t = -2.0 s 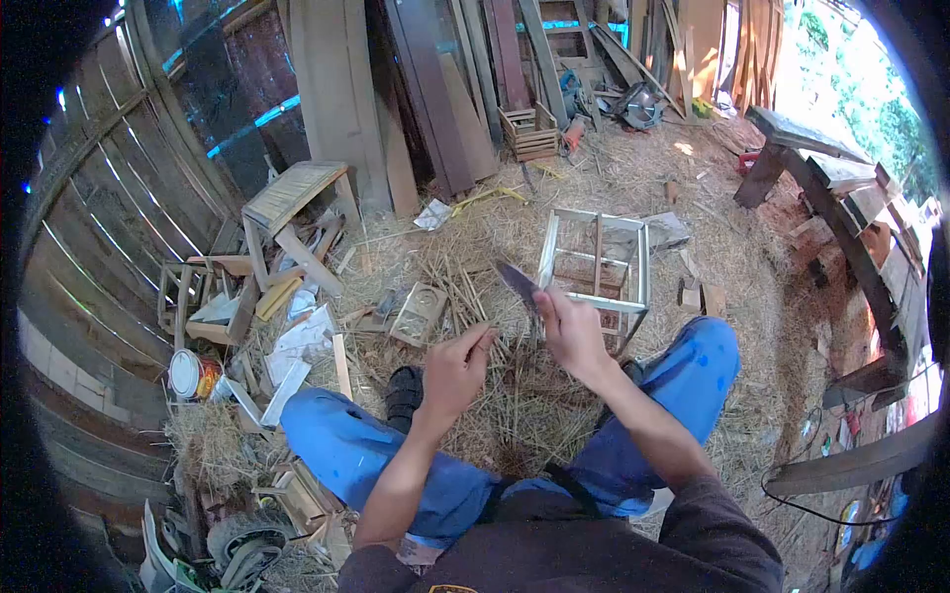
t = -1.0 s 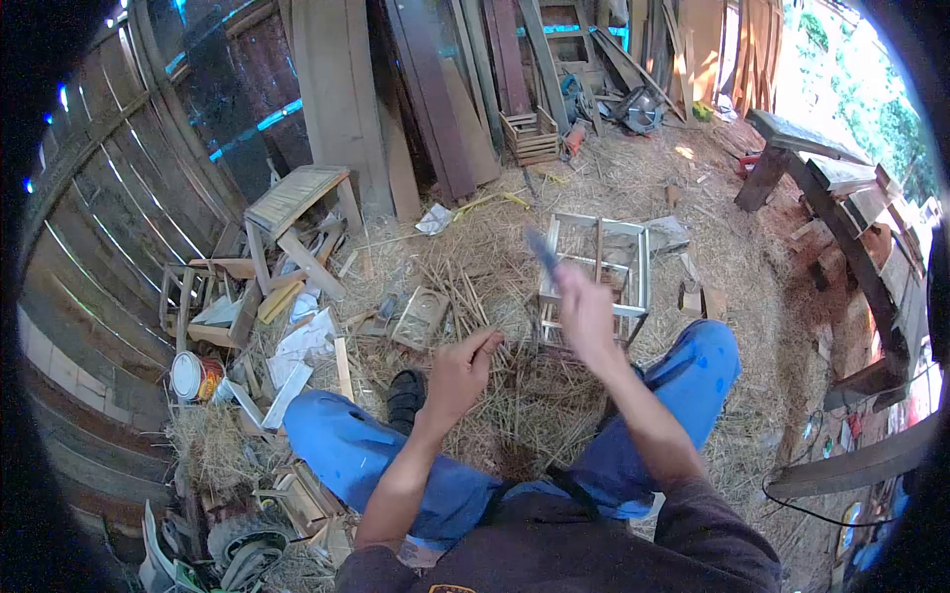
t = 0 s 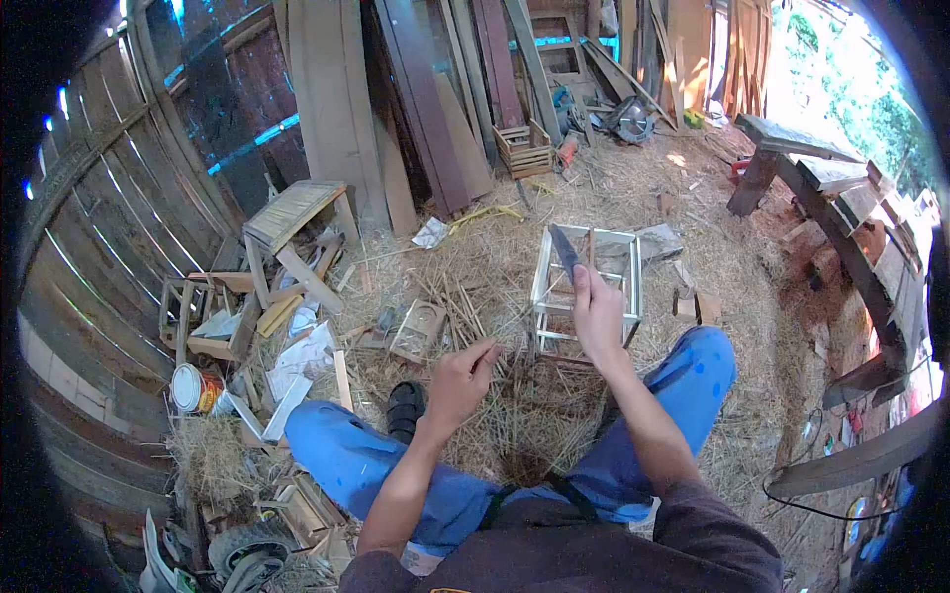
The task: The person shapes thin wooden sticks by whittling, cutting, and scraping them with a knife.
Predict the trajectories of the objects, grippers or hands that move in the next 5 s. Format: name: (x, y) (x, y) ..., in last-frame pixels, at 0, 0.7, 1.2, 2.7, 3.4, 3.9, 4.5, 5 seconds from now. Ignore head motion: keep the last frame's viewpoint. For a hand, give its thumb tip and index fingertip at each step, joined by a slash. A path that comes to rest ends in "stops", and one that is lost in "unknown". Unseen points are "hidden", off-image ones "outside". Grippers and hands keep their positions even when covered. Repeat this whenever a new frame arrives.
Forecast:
knife with dark handle: (572, 264) (547, 281) (562, 264) (509, 325) (526, 312) (514, 320) (535, 329) (522, 321)
left hand: (496, 352)/(492, 343) (496, 354)/(492, 345) (493, 352)/(489, 343) (495, 356)/(490, 348) (500, 356)/(495, 346) (492, 357)/(491, 346) (459, 348)/(463, 333) (489, 351)/(478, 326)
right hand: (567, 285)/(561, 284) (558, 287)/(557, 296) (571, 273)/(567, 280) (527, 324)/(527, 326) (543, 319)/(535, 320) (523, 327)/(535, 333) (537, 345)/(552, 343) (507, 336)/(511, 354)

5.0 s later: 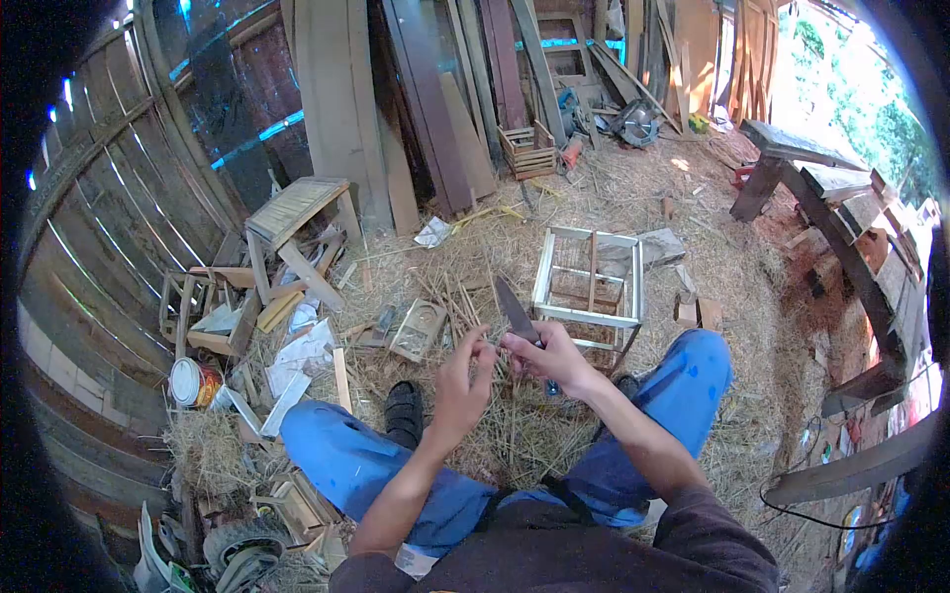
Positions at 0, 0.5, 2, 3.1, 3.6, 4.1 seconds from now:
knife with dark handle: (522, 323) (521, 318) (495, 357) (520, 309) (513, 318) (493, 348)
thin wooden stick: (497, 344) (502, 350) (497, 372) (509, 354) (511, 356) (498, 365)
left hand: (489, 353)/(478, 326) (497, 354)/(504, 355) (494, 366)/(499, 360) (496, 373)/(503, 380) (502, 356)/(509, 369) (487, 351)/(493, 354)
right hand: (507, 338)/(510, 356) (505, 330)/(504, 346) (500, 366)/(510, 345) (528, 325)/(536, 307) (514, 325)/(511, 320) (498, 357)/(503, 339)

